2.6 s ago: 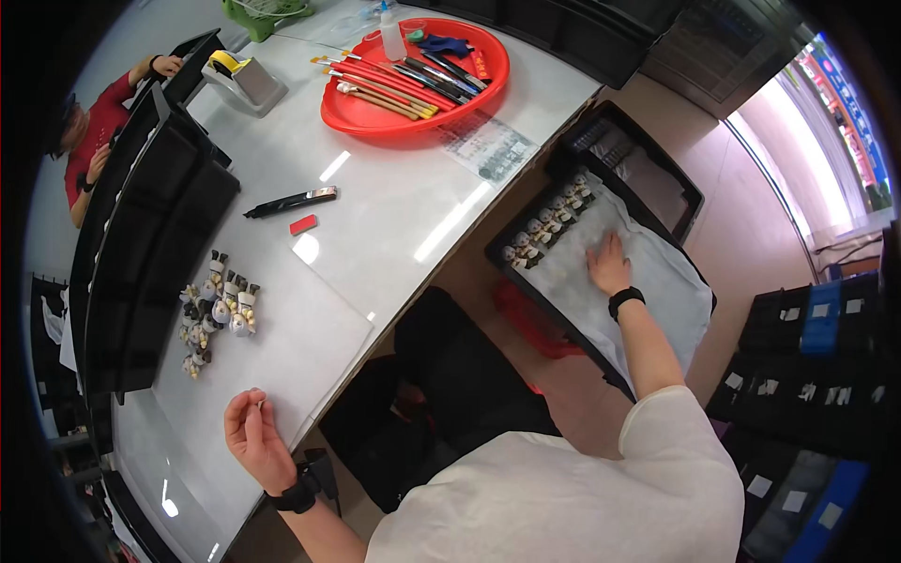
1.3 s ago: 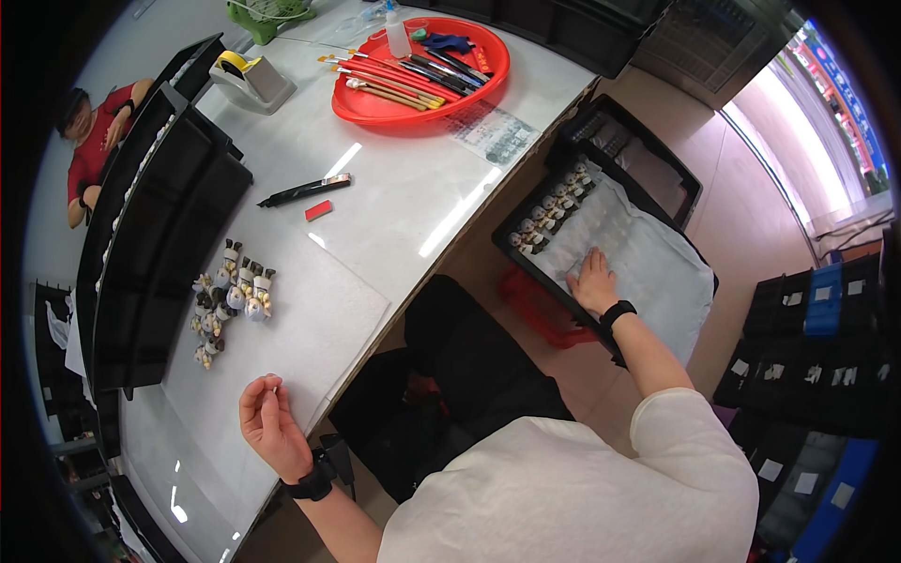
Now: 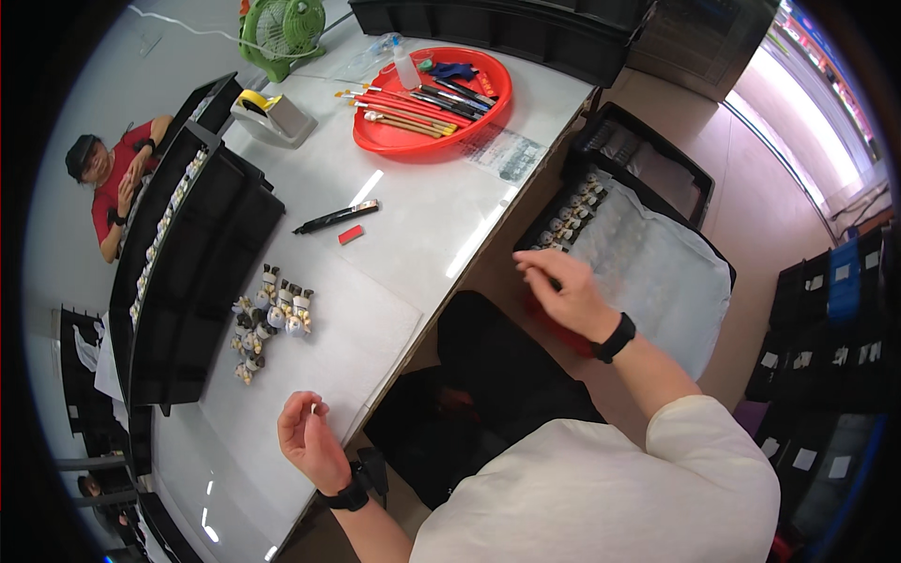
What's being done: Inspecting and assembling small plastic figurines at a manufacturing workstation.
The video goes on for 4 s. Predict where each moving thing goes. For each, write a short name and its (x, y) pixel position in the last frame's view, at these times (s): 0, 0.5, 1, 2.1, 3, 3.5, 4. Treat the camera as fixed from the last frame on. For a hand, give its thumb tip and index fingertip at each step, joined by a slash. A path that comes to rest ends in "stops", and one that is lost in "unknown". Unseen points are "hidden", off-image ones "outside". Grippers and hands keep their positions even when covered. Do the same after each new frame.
right hand: (531, 275)/(521, 261) (337, 321)/(318, 285) (338, 323)/(322, 292) (340, 323)/(324, 294) unknown

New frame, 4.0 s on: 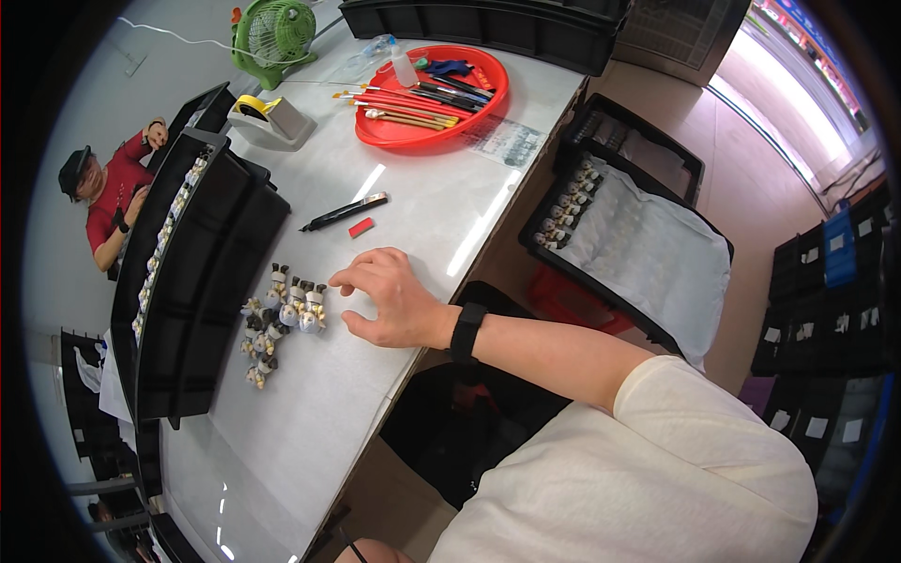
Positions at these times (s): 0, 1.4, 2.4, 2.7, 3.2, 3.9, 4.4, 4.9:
blue-haired plastic figurine: (260, 370) (288, 387) (314, 379) (315, 375) (313, 377) (438, 288) (602, 265) (594, 270)
right hand: (354, 315)/(337, 288) (364, 311)/(342, 292) (348, 375)/(316, 342) (352, 377)/(314, 341) (346, 377)/(315, 349) (453, 303)/(434, 264) (604, 275)/(603, 258) (600, 280)/(596, 266)

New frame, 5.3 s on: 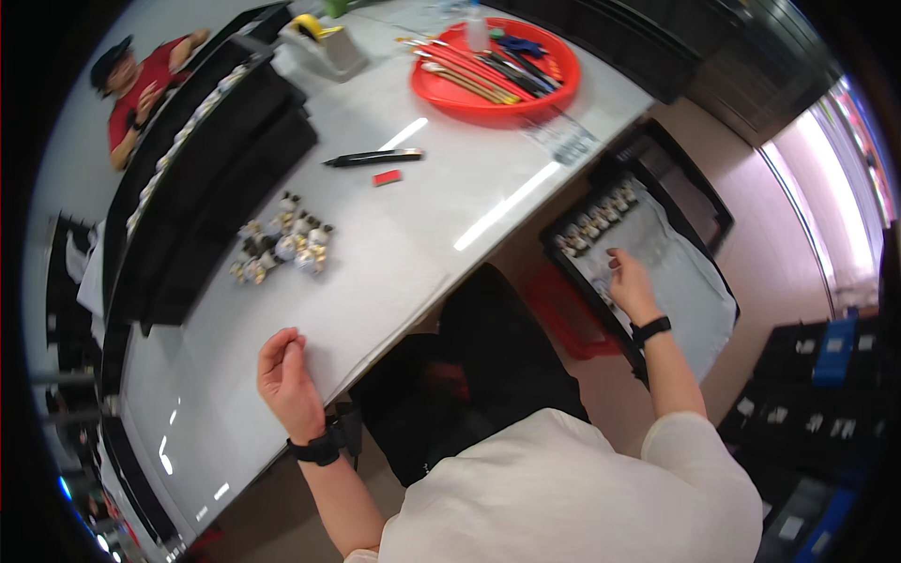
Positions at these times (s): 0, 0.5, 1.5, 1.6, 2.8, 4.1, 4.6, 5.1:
blue-haired plastic figurine: (244, 265) (262, 249) (326, 319) (327, 318) (333, 326) (352, 323) stops
small red sanding block: (386, 177) (386, 177) (386, 177) (386, 177) (409, 169) (402, 252) (367, 288) (361, 293)
left hand: (291, 349)/(285, 333) (263, 260)/(257, 237) (322, 343)/(303, 309) (323, 342)/(302, 309) (349, 336)/(319, 310) (370, 334)/(337, 307) stops
right hand: (618, 273)/(611, 254) (359, 320)/(340, 299) (348, 329)/(340, 294) (349, 328)/(341, 294) (419, 162)/(406, 152) (400, 250)/(391, 230) (367, 296)/(362, 272) (363, 300)/(356, 286)

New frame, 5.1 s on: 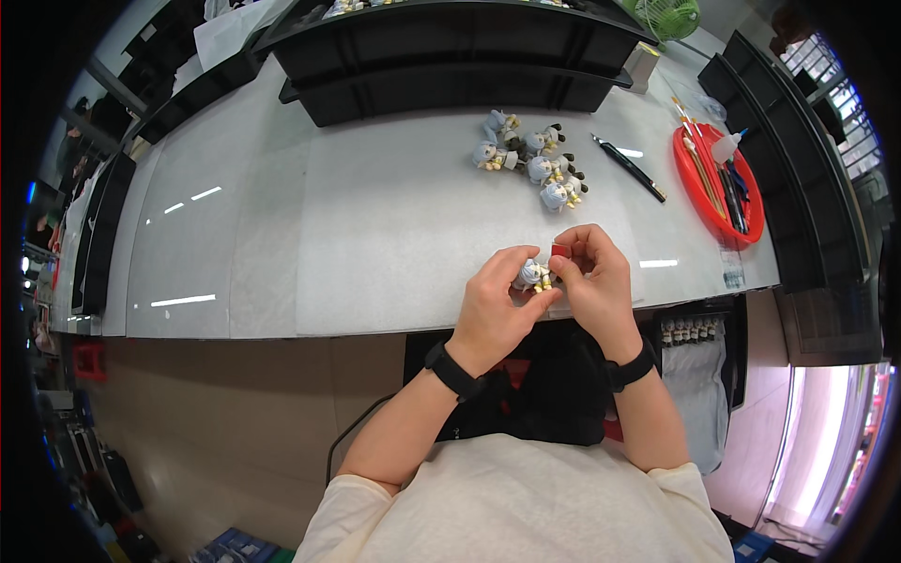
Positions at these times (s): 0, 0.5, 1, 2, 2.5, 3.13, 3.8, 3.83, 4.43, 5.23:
blue-haired plastic figurine: (535, 276) (537, 274) (529, 267) (522, 253) (530, 268) (708, 361) (664, 383) (665, 381) (675, 387) (675, 387)
blue-haired plastic figurine: (496, 158) (496, 158) (496, 158) (496, 158) (496, 158) (496, 158) (496, 158) (496, 158) (496, 158) (523, 234)
small red sanding block: (560, 253) (563, 255) (665, 207) (636, 194) stops
left hand: (554, 293)/(537, 252) (555, 289)/(537, 251) (521, 265)/(525, 236) (498, 245)/(507, 218) (502, 278)/(507, 242) (488, 269)/(498, 245) (483, 265)/(494, 244) (482, 264)/(493, 243) (544, 238)/(544, 214) (507, 224)/(507, 197)
right hand: (556, 260)/(562, 245) (558, 256)/(565, 243) (661, 204)/(661, 191) (531, 276)/(548, 233) (535, 279)/(533, 246) (694, 368)/(708, 355) (659, 389)/(667, 375) (661, 388)/(668, 374) (561, 262)/(560, 241) (547, 257)/(550, 225)

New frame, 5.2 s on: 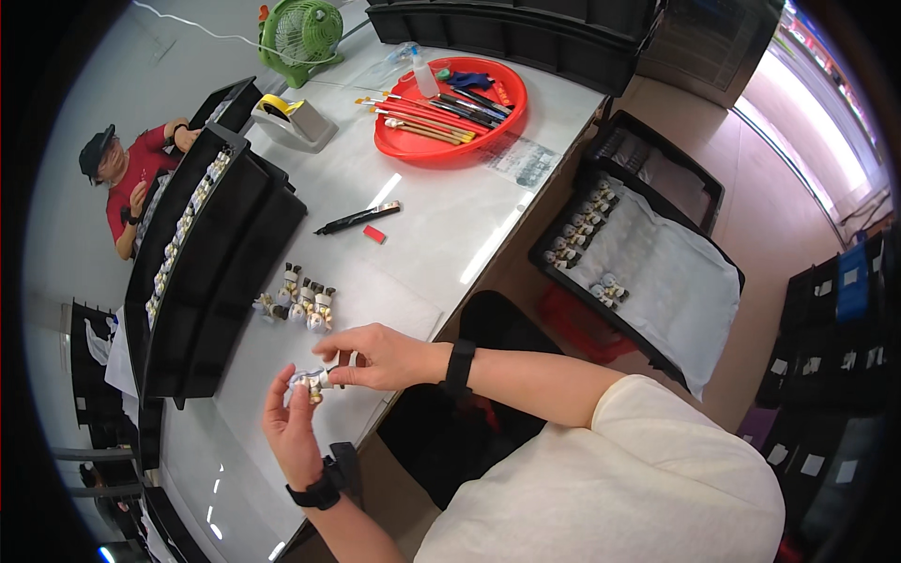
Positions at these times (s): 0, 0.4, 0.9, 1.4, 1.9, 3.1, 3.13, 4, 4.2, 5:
blue-haired plastic figurine: (311, 383) (321, 381) (327, 381) (327, 374) (329, 375) (624, 271) (624, 271) (617, 279) stops
blue-haired plastic figurine: (269, 307) (269, 307) (269, 307) (269, 307) (269, 307) (269, 307) (269, 307) (264, 314) (278, 305) (316, 361)
left hand: (299, 387)/(291, 366) (306, 392)/(303, 373) (312, 387)/(310, 373) (314, 387)/(312, 370) (333, 386)/(308, 368) (327, 402)/(316, 385) (327, 402)/(316, 385) (257, 331)/(256, 300) (268, 324)/(269, 288) (307, 393)/(297, 369)
right hand: (334, 381)/(322, 356) (349, 387)/(340, 369) (358, 381)/(347, 364) (357, 376)/(340, 349) (364, 367)/(334, 337) (629, 277)/(626, 262) (629, 277)/(625, 261) (501, 278)/(487, 259) (461, 341)/(445, 327) (341, 367)/(326, 343)

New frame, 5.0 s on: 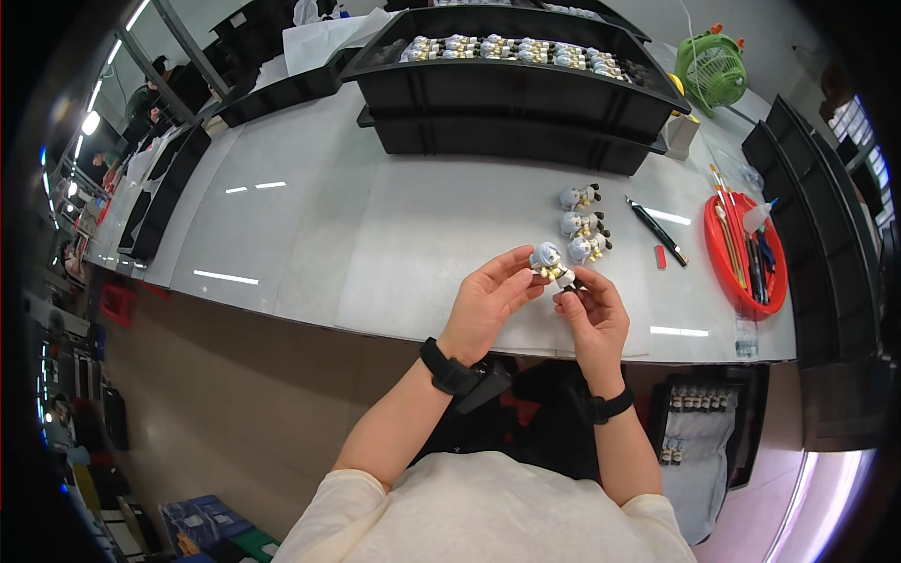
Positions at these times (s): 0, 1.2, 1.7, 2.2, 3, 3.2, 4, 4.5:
blue-haired plastic figurine: (555, 267) (542, 277) (545, 279) (545, 280) (544, 281) (544, 281) (553, 297) (547, 283)
left hand: (525, 275)/(531, 249) (527, 275)/(531, 253) (527, 280)/(534, 248) (526, 279)/(535, 249) (529, 278)/(534, 255) (532, 284)/(533, 254) (545, 322)/(543, 280) (530, 279)/(534, 256)
right hand: (568, 296)/(576, 269) (557, 311)/(569, 280) (552, 316)/(569, 280) (551, 317)/(569, 281) (552, 313)/(565, 280) (553, 312)/(565, 280) (556, 312)/(562, 279) (545, 316)/(562, 275)

